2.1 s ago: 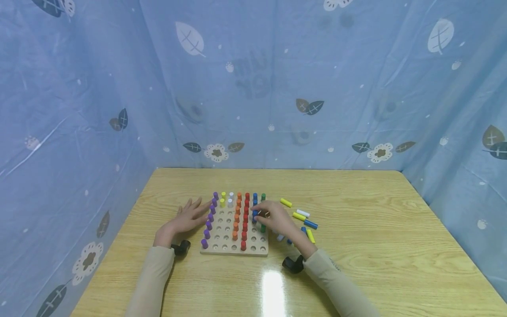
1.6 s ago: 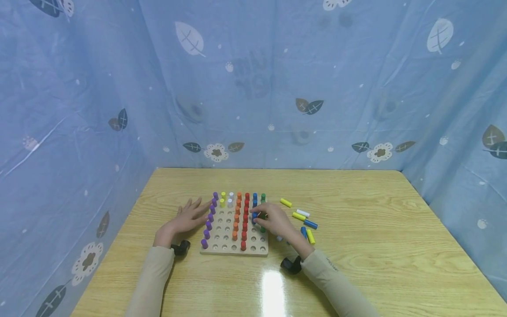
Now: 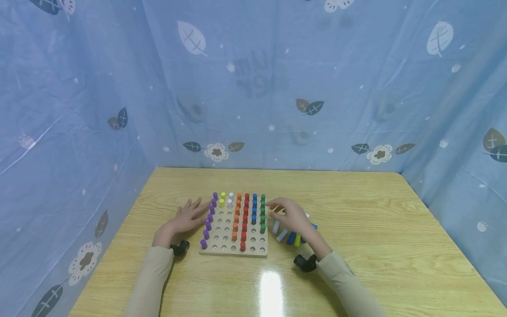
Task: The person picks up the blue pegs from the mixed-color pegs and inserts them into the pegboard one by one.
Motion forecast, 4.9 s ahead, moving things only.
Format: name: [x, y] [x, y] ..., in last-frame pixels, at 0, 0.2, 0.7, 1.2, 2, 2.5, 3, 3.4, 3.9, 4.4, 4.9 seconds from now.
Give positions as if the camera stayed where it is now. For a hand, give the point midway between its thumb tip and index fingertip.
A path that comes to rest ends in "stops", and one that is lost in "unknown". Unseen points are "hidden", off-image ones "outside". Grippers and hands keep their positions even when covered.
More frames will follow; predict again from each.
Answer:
blue peg: [314, 226] [314, 226] [314, 226] [314, 226] [307, 224] [307, 223] [310, 220] [308, 214] [302, 206] [292, 202] [282, 202]
right hand: [269, 211] [275, 210] [290, 211] [301, 215] [311, 225] [311, 227] [313, 223] [311, 217] [305, 210] [292, 204] [282, 204]

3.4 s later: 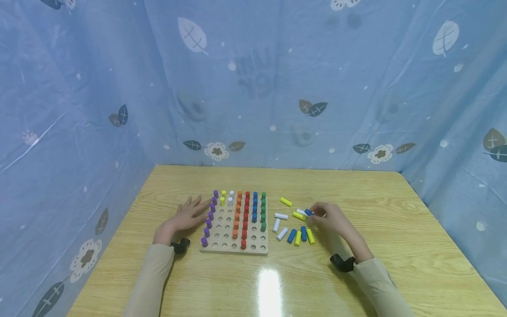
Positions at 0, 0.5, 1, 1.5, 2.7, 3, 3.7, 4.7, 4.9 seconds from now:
blue peg: [309, 213] [303, 205] [294, 201] [284, 201] [264, 208] [260, 211] [256, 220] [255, 225] [255, 225]
right hand: [311, 216] [306, 209] [293, 203] [283, 203] [262, 212] [259, 216] [255, 222] stops

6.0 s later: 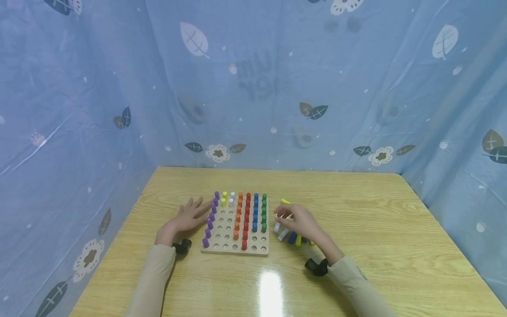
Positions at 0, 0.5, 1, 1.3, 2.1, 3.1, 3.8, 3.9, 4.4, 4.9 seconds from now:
blue peg: [292, 239] [292, 239] [292, 239] [292, 239] [293, 237] [292, 226] [285, 219] [284, 219] [280, 219] [273, 220]
right hand: [276, 218] [286, 222] [291, 229] [292, 232] [294, 240] [292, 230] [285, 221] [285, 221] [281, 221] [273, 222]

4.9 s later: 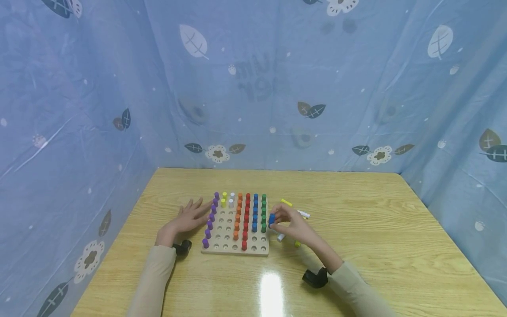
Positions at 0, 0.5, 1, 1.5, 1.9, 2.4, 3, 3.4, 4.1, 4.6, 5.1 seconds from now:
blue peg: [272, 219] [263, 223] [257, 230] [255, 235] [255, 233] [255, 236] stops
right hand: [272, 222] [263, 225] [257, 234] [254, 238] [254, 238] [255, 237] [266, 232] [276, 228] [288, 228] [298, 231] [304, 236]

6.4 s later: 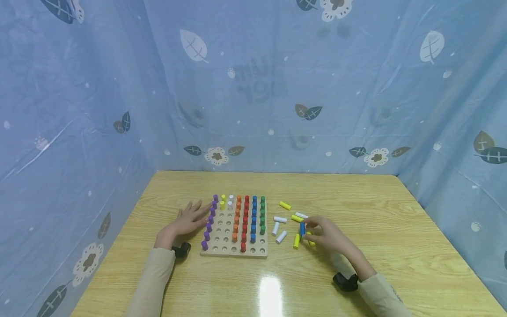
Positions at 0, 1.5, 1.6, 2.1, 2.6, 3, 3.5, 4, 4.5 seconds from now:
blue peg: [302, 229] [293, 220] [291, 220] [284, 220] [279, 222] [273, 224] [265, 226] [258, 230] [254, 234]
right hand: [304, 232] [295, 222] [293, 222] [284, 222] [278, 224] [273, 225] [266, 227] [258, 233] [254, 238]

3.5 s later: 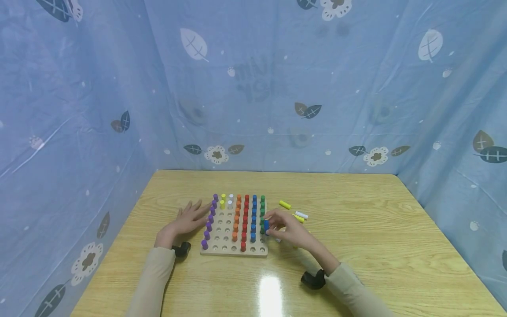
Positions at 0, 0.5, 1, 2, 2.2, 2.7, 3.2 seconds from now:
blue peg: [266, 226] [259, 230] [255, 234] [252, 242] [252, 243] stops
right hand: [267, 227] [259, 233] [255, 238] [252, 245] [252, 246] [251, 247] [255, 242]

